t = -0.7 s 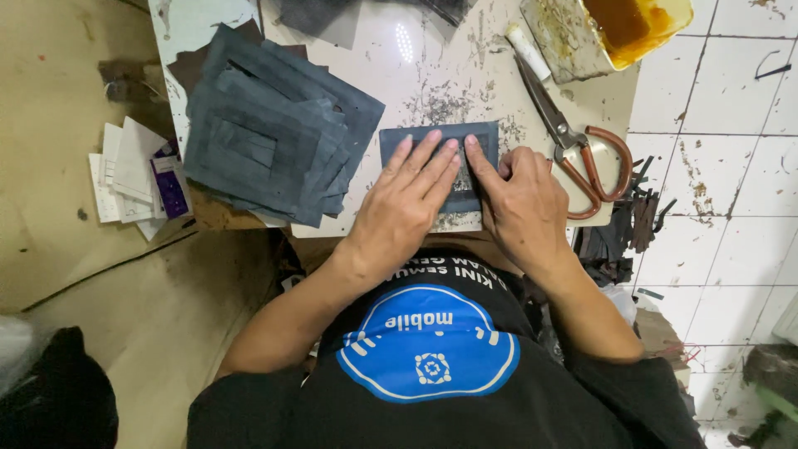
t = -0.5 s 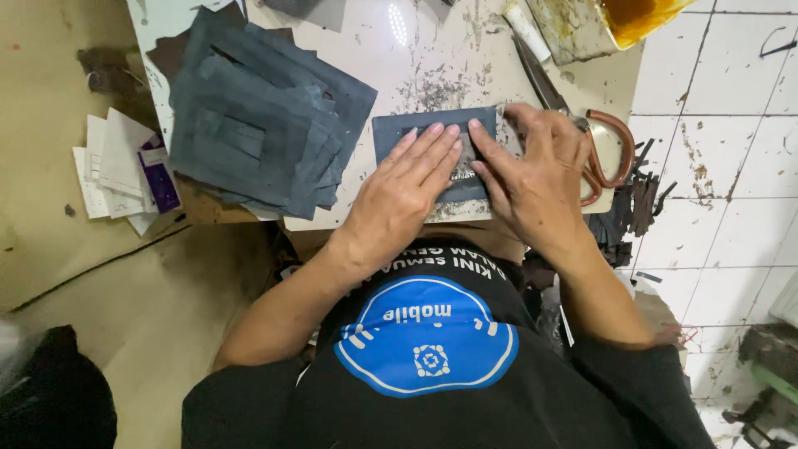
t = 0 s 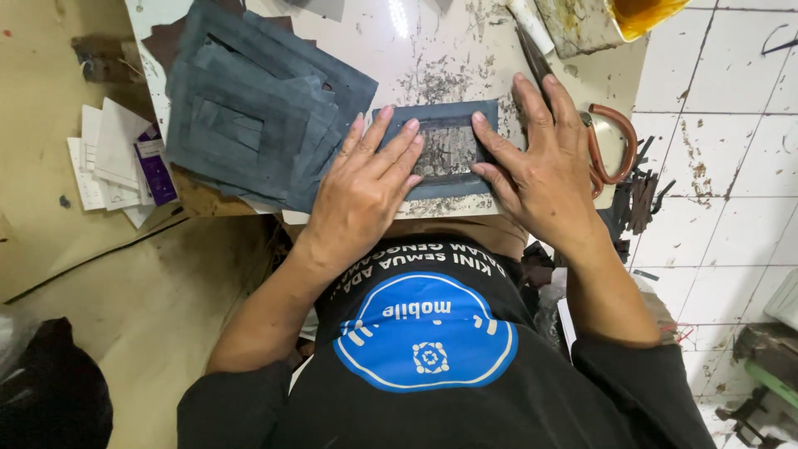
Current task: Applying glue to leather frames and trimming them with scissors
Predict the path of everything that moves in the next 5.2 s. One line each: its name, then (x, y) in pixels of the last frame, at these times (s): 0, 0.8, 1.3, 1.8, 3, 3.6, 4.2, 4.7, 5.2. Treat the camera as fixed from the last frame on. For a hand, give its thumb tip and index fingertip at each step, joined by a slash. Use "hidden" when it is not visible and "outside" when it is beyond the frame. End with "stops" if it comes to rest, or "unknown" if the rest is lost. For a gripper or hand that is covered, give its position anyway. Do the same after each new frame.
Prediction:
blue-gray leather frame with clear window: (436, 151) (436, 151) (436, 151) (436, 151) (436, 151) (436, 151) (438, 153) (454, 139) (425, 114)
large scissors with orange-brown handles: (567, 112) (567, 112) (567, 112) (567, 112) (567, 112) (567, 112) (567, 112) (572, 119) (509, 211)
left hand: (420, 176)/(423, 140) (320, 164)/(325, 143) (345, 147)/(341, 119) (398, 195)/(405, 180) (429, 172)/(420, 137) (327, 136)/(322, 108) (407, 142)/(385, 114) (417, 138)/(393, 124) (389, 114)/(386, 95)
right hand: (476, 162)/(476, 119) (335, 152)/(352, 26) (369, 41)/outside (442, 171)/(462, 121) (482, 157)/(495, 114) (352, 158)/(362, 64) (476, 100)/(478, 24) (565, 152)/(583, 106) (514, 245)/(504, 235)

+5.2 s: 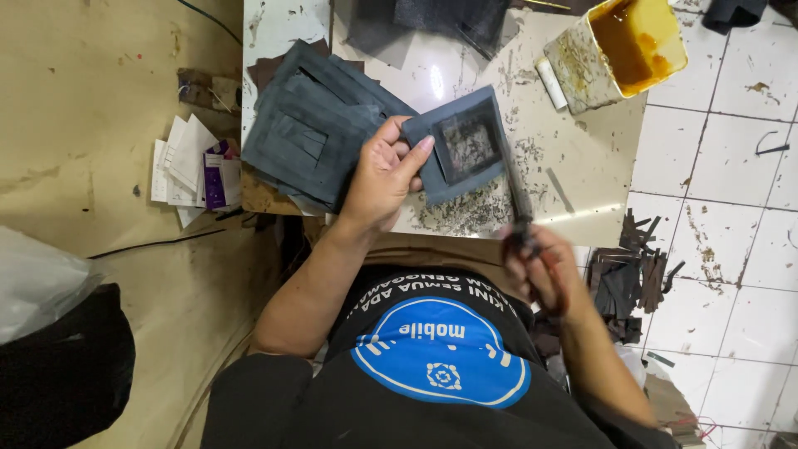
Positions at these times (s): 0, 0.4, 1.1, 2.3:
large scissors with orange-brown handles: (522, 231) (489, 257) (476, 248) (470, 239)
right hand: (526, 258)/(517, 254) (545, 266)/(467, 269) (519, 271)/(453, 253) (491, 269)/(448, 242)

